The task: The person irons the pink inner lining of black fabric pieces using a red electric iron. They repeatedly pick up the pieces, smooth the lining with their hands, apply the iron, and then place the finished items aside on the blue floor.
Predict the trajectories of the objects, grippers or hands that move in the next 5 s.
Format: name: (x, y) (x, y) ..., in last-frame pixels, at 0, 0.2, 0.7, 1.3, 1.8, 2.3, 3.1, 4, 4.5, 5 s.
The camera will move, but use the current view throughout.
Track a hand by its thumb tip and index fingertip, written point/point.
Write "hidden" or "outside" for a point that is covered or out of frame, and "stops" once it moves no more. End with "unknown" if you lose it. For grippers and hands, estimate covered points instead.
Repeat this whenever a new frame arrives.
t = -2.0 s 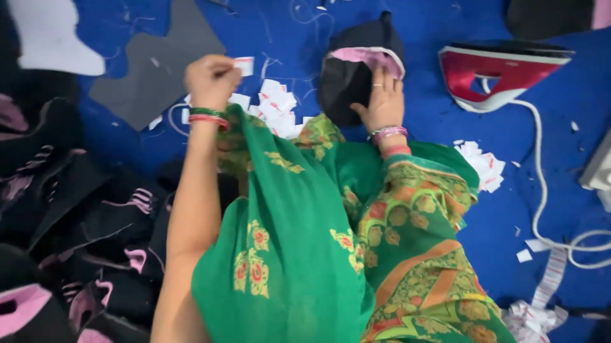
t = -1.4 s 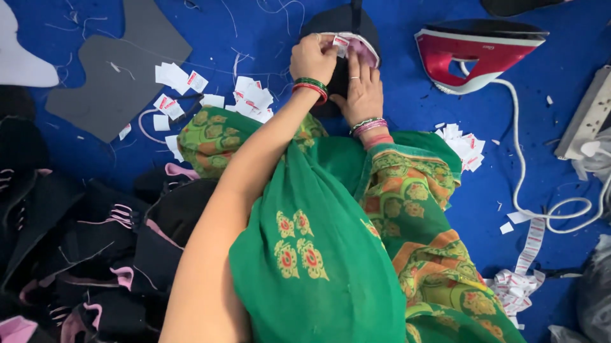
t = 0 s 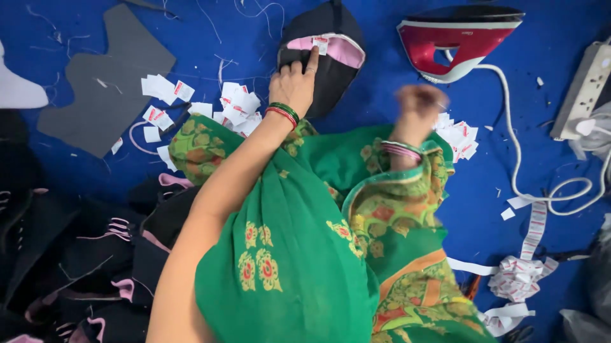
red electric iron: (454, 44) (453, 41) (365, 71) (366, 73) (357, 60) (325, 53) (330, 57) (323, 50) (337, 49) (423, 45)
black shoe upper with pink lining: (322, 59) (322, 58) (318, 56) (322, 55) (323, 53) (308, 35) (313, 31) (307, 33) (309, 28) (316, 24)
small white label with red print: (320, 46) (321, 46) (320, 45) (319, 44) hidden hidden hidden hidden hidden (302, 11)
left hand: (305, 79)/(316, 47) (306, 78)/(316, 48) (303, 79)/(314, 44) (310, 77)/(312, 43) (305, 79)/(303, 63) (290, 60)/(286, 24) (293, 58)/(283, 18) (292, 54)/(281, 18) (291, 51)/(281, 15) (291, 42)/(303, 17)
right hand: (407, 88)/(423, 86) (437, 60)/(473, 52) (351, 89)/(353, 46) (339, 76)/(352, 41) (338, 58)/(348, 28) (307, 28)/outside (317, 51)/(331, 21) (303, 27)/outside (317, 30)/(335, 4) (417, 42)/(446, 9)

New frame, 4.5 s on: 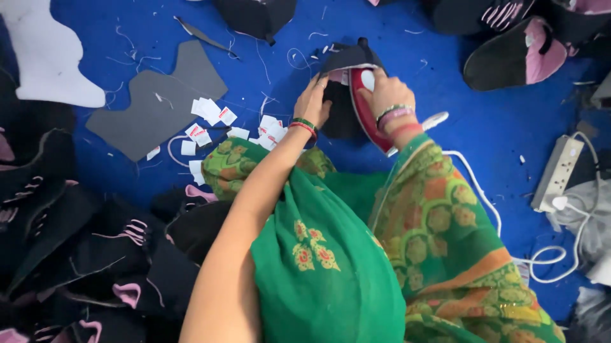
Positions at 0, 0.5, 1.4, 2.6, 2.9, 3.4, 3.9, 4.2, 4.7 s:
red electric iron: (373, 109) (441, 119) (455, 75) (457, 98) stops
black shoe upper with pink lining: hidden hidden hidden (346, 101) (346, 100) (341, 106) (357, 106) (353, 110) (349, 109)
small white label with red print: hidden hidden hidden hidden hidden (227, 118) (361, 91) (359, 96) (355, 95)
left hand: (328, 104)/(327, 75) (329, 96)/(343, 80) (136, 27)/(94, 4) (313, 115)/(326, 97) (301, 126)/(316, 119) (231, 117)/(224, 117) (361, 80)/(364, 81) (356, 88)/(360, 88) (343, 111)/(350, 96)
right hand: (358, 91)/(376, 75) (437, 115)/(460, 95) (446, 85)/(471, 72) (351, 136)/(367, 107) (351, 134)/(363, 111) (334, 134)/(340, 115) (345, 140)/(356, 112) (341, 140)/(367, 102) (339, 142)/(357, 101)

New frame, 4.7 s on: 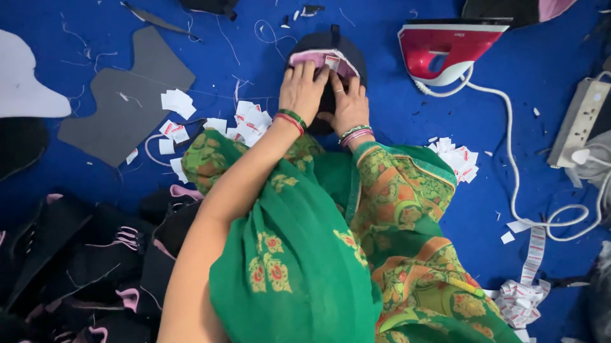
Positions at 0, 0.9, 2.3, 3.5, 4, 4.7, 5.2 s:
red electric iron: (446, 52) (446, 52) (372, 94) (350, 80) (348, 80) (362, 86) (346, 87)
black shoe upper with pink lining: (327, 80) (326, 81) (329, 79) (324, 70) stops
small white label with red print: (331, 63) (329, 63) hidden hidden hidden (322, 49) (322, 49)
left hand: (319, 83)/(325, 65) (317, 91)/(322, 66) (315, 85)/(318, 65) (308, 86)/(296, 52) (306, 80)/(302, 42) stops
right hand: (321, 118)/(334, 70) (321, 115)/(333, 66) (338, 97)/(354, 66) (333, 75)/(349, 46) (327, 64)/(345, 41) (338, 78)/(359, 55) (328, 75)/(343, 49)

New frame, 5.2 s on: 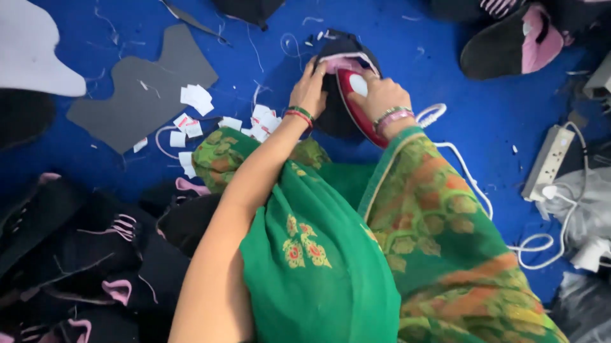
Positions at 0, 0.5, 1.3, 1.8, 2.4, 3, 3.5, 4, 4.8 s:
red electric iron: (364, 105) (376, 105) (441, 117) (457, 54) (457, 64) (464, 102) stops
black shoe upper with pink lining: (344, 86) (340, 81) (348, 72) hidden hidden hidden hidden hidden hidden
black shoe upper with pink lining: hidden hidden hidden hidden hidden (342, 94) (350, 93) (390, 100) outside
black shoe upper with pink lining: hidden hidden hidden hidden hidden (138, 71) (138, 71) (138, 71) (115, 82)
small white label with red print: (343, 69) (343, 69) (349, 57) hidden hidden hidden hidden hidden hidden
left hand: (320, 92)/(324, 58) (319, 92)/(333, 59) (321, 62)/(336, 51) unknown
right hand: (347, 92)/(363, 71) (354, 90)/(375, 74) (432, 111)/(454, 82) (452, 73)/(477, 62) (435, 99)/(451, 91) (361, 137)/(367, 101) (348, 128)/(376, 94) (384, 157)/(432, 119) outside

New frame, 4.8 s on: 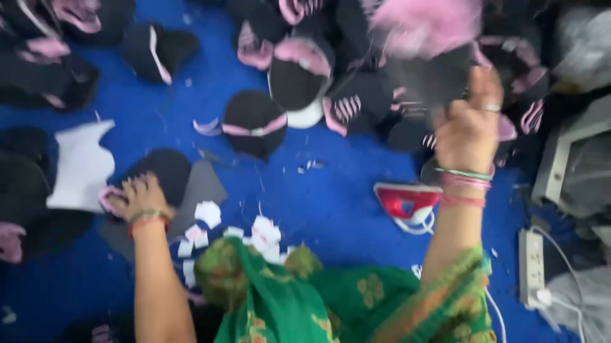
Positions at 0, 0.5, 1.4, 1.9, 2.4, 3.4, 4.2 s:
black shoe upper with pink lining: (150, 183) (141, 157) (331, 196) (323, 197) (327, 189) (332, 198) (333, 201)
small white label with red print: hidden hidden hidden hidden hidden (323, 209) (334, 189)
left hand: (175, 205)/(153, 167) (165, 176)/(143, 155) (313, 196)/(325, 186) (310, 223)/(320, 203) (195, 218)/(190, 213) (319, 201)/(322, 199) (332, 184)/(334, 183)
right hand: (447, 117)/(464, 86) (344, 233)/(337, 219) (340, 212)/(337, 206) (329, 228)/(336, 201) (317, 220)/(326, 187) (318, 228)/(328, 200) (321, 232)/(338, 192)

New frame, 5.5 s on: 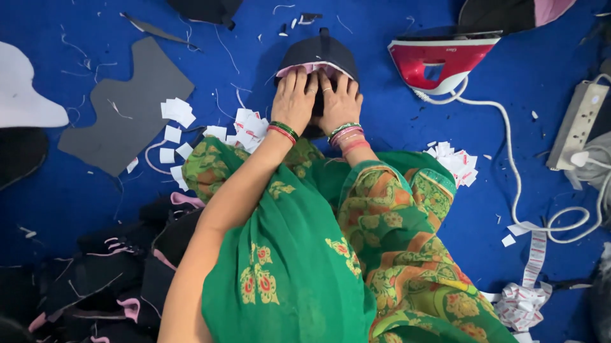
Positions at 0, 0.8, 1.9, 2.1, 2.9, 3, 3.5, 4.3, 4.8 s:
red electric iron: (438, 63) (442, 59) (360, 92) (364, 101) (341, 91) (337, 85) (338, 89) (333, 81) (342, 90)
black shoe upper with pink lining: (316, 82) (318, 82) (319, 79) (316, 81) (321, 71) (319, 68) (319, 62) stops
left hand: (309, 95)/(313, 73) (311, 90)/(314, 67) (308, 90)/(309, 65) (307, 90)/(309, 64) (299, 87)/(294, 50) (298, 89)/(295, 52) (297, 82)/(291, 45) stops
right hand: (313, 119)/(321, 70) (421, 77)/(449, 71) (333, 81)/(342, 58) (340, 89)/(348, 62) (329, 74)/(336, 48) (323, 66)/(333, 41) (327, 71)/(337, 44) (324, 67)/(334, 38) (328, 76)/(346, 51)

